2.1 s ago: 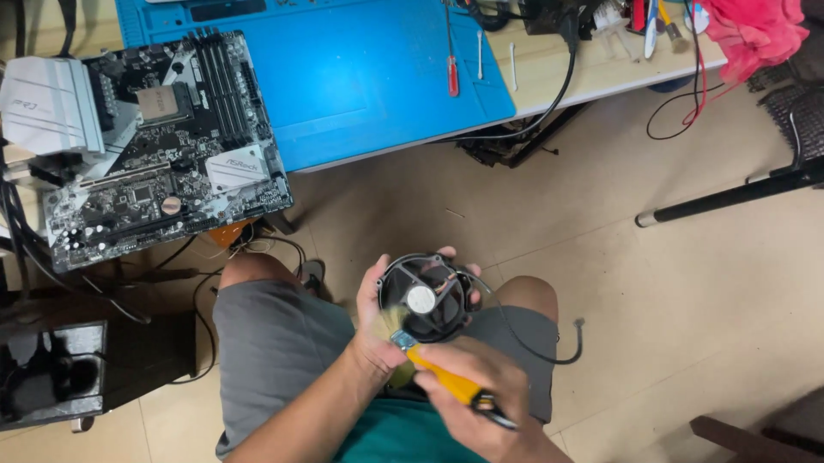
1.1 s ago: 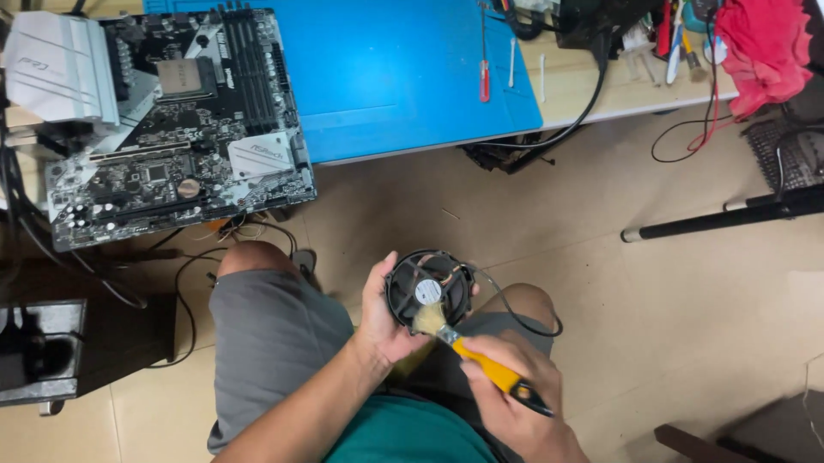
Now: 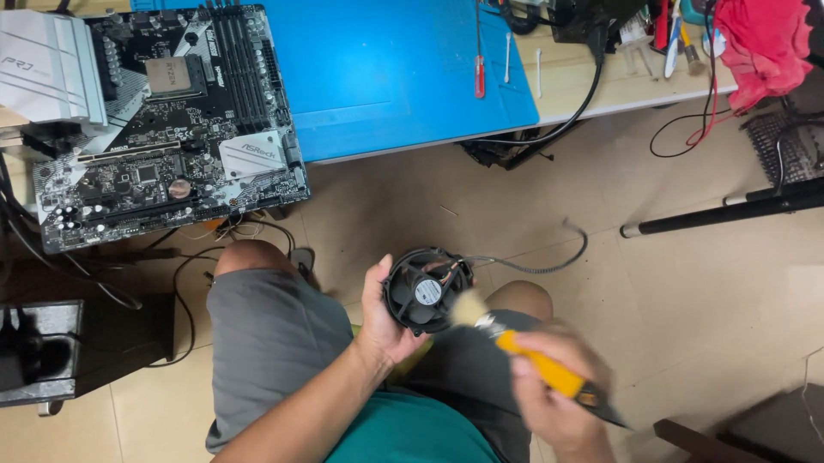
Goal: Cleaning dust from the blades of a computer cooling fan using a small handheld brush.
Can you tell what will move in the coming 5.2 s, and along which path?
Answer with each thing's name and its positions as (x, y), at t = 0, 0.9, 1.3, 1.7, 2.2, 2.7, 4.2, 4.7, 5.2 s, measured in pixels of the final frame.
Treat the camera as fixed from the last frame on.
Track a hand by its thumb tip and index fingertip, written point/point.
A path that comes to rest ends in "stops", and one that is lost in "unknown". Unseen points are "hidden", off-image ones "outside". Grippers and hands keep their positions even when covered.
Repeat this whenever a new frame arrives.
round black cooling fan: (427, 291) (430, 281) (424, 291) (429, 303) (444, 307) (446, 303) (441, 312) stops
brush with yellow and black handle: (536, 359) (520, 357) (563, 349) (531, 332) (568, 344) (532, 322) (550, 349) (510, 355) (526, 338)
left hand: (390, 258)/(450, 259) (393, 259)/(436, 252) (381, 266)/(423, 262) (389, 274)/(432, 267) (434, 311)/(462, 260) (456, 335)/(462, 263) (462, 345)/(460, 268) (465, 340)/(455, 263) (465, 347)/(458, 267)
right hand: (518, 356)/(516, 340) (502, 351)/(508, 336) (548, 343)/(551, 328) (520, 340)/(521, 316) (556, 343)/(553, 324) (514, 329)/(526, 318) (513, 326)/(518, 327) (495, 336)/(508, 329) (517, 330)/(517, 326)

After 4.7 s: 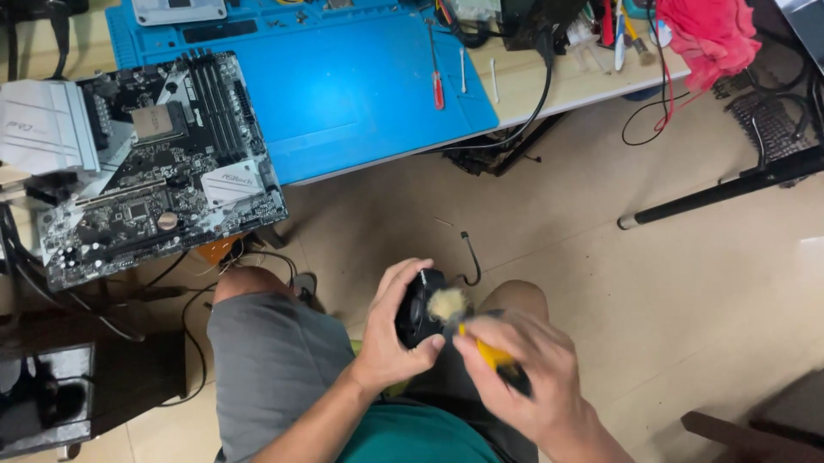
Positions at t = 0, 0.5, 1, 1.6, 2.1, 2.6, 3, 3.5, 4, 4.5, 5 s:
round black cooling fan: (420, 310) (418, 314) (425, 315) (429, 348) (422, 345) (427, 336) (426, 331) (429, 329) (425, 332) (415, 331) (404, 320)
brush with yellow and black handle: (484, 345) (499, 328) (486, 339) (475, 315) (468, 338) (460, 322) (487, 311) (519, 281) (532, 300) (520, 306) (536, 341)
left hand: (443, 336)/(430, 266) (442, 342)/(433, 270) (441, 346)/(438, 272) (417, 363)/(471, 319) (414, 339)/(457, 316) (430, 331)/(452, 298) (435, 330)/(452, 299) (427, 335)/(457, 300) (425, 336)/(457, 304) (388, 320)/(443, 293) (362, 298)/(434, 276)
right hand: (469, 328)/(480, 320) (490, 321)/(491, 318) (473, 327)/(476, 319) (466, 313)/(464, 301) (448, 328)/(462, 317) (449, 309)/(464, 308) (456, 302)/(468, 302) (486, 287)/(486, 290) (499, 306)/(493, 307) (502, 297)/(505, 302) (513, 328)/(516, 322)

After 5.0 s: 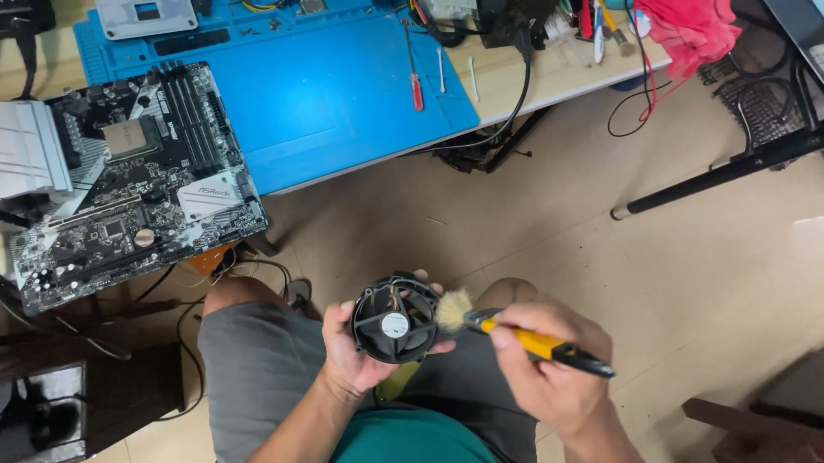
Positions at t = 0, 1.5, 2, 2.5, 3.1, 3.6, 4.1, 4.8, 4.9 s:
round black cooling fan: (395, 320) (407, 329) (407, 329) (444, 316) (425, 321) (409, 304) (412, 303) (407, 307) (405, 309)
brush with yellow and black handle: (525, 337) (525, 370) (484, 357) (484, 281) (444, 271) (453, 339) (446, 354) (450, 322) (482, 303)
left hand: (352, 300)/(424, 275) (388, 294)/(415, 284) (388, 291)/(416, 283) (421, 321)/(423, 273) (398, 316)/(447, 287) (390, 283)/(432, 292) (394, 286)/(420, 287) (384, 281)/(431, 291) (384, 284)/(430, 287)
right hand: (502, 325)/(505, 318) (508, 363)/(508, 345) (474, 336)/(476, 320) (495, 283)/(473, 271) (442, 270)/(425, 263) (435, 340)/(442, 320) (430, 342)/(433, 326) (434, 332)/(437, 314) (452, 317)/(458, 300)

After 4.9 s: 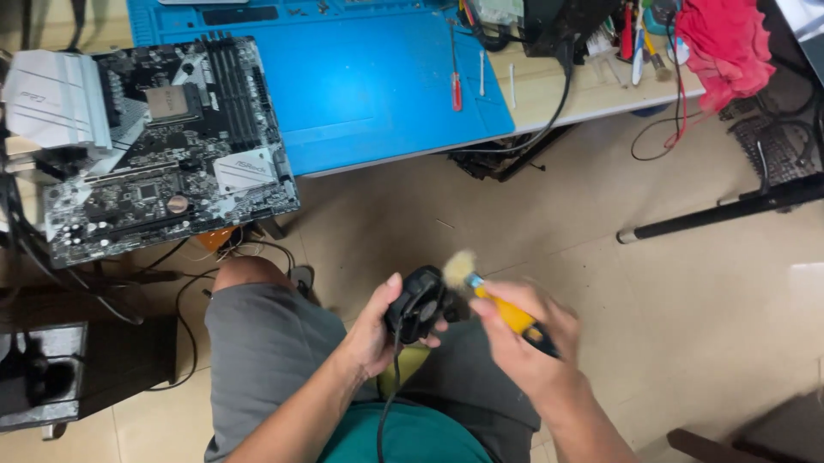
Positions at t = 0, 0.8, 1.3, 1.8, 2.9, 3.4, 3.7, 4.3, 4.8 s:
round black cooling fan: (417, 305) (421, 318) (418, 321) (420, 321) (428, 319) (412, 314) (407, 313) (408, 318) (380, 322)
brush with yellow and black handle: (503, 306) (470, 277) (493, 296) (472, 308) (520, 277) (542, 292) (481, 295) (551, 294) (536, 327)
left hand: (401, 278)/(443, 286) (409, 312)/(442, 286) (413, 309)/(447, 289) (419, 308)/(445, 287) (413, 325)/(448, 286) (374, 286)/(441, 271) (373, 289)/(435, 277) (368, 291)/(439, 275) (350, 288)/(435, 286)
right hand: (472, 317)/(480, 301) (452, 280)/(468, 289) (458, 298)/(470, 293) (456, 297)/(473, 301) (502, 279)/(508, 282) (523, 279)/(525, 287) (465, 288)/(471, 293) (527, 282)/(530, 289) (503, 315)/(501, 307)

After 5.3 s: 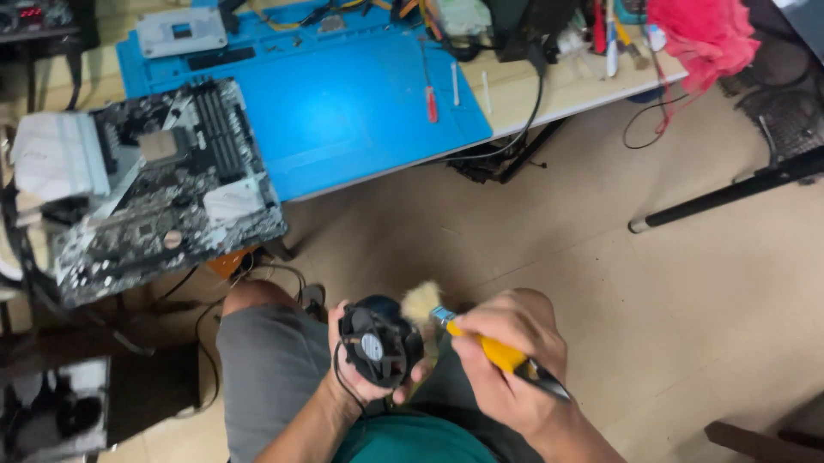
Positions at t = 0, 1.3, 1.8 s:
round black cooling fan: (380, 342) (377, 192) (376, 136)
brush with yellow and black handle: (487, 342) (542, 95) (541, 93)
left hand: (347, 300)/(423, 302) (345, 157)/(349, 159) (348, 95)/(346, 118)
right hand: (456, 330)/(455, 326) (553, 100)/(551, 82) (551, 96)/(546, 68)

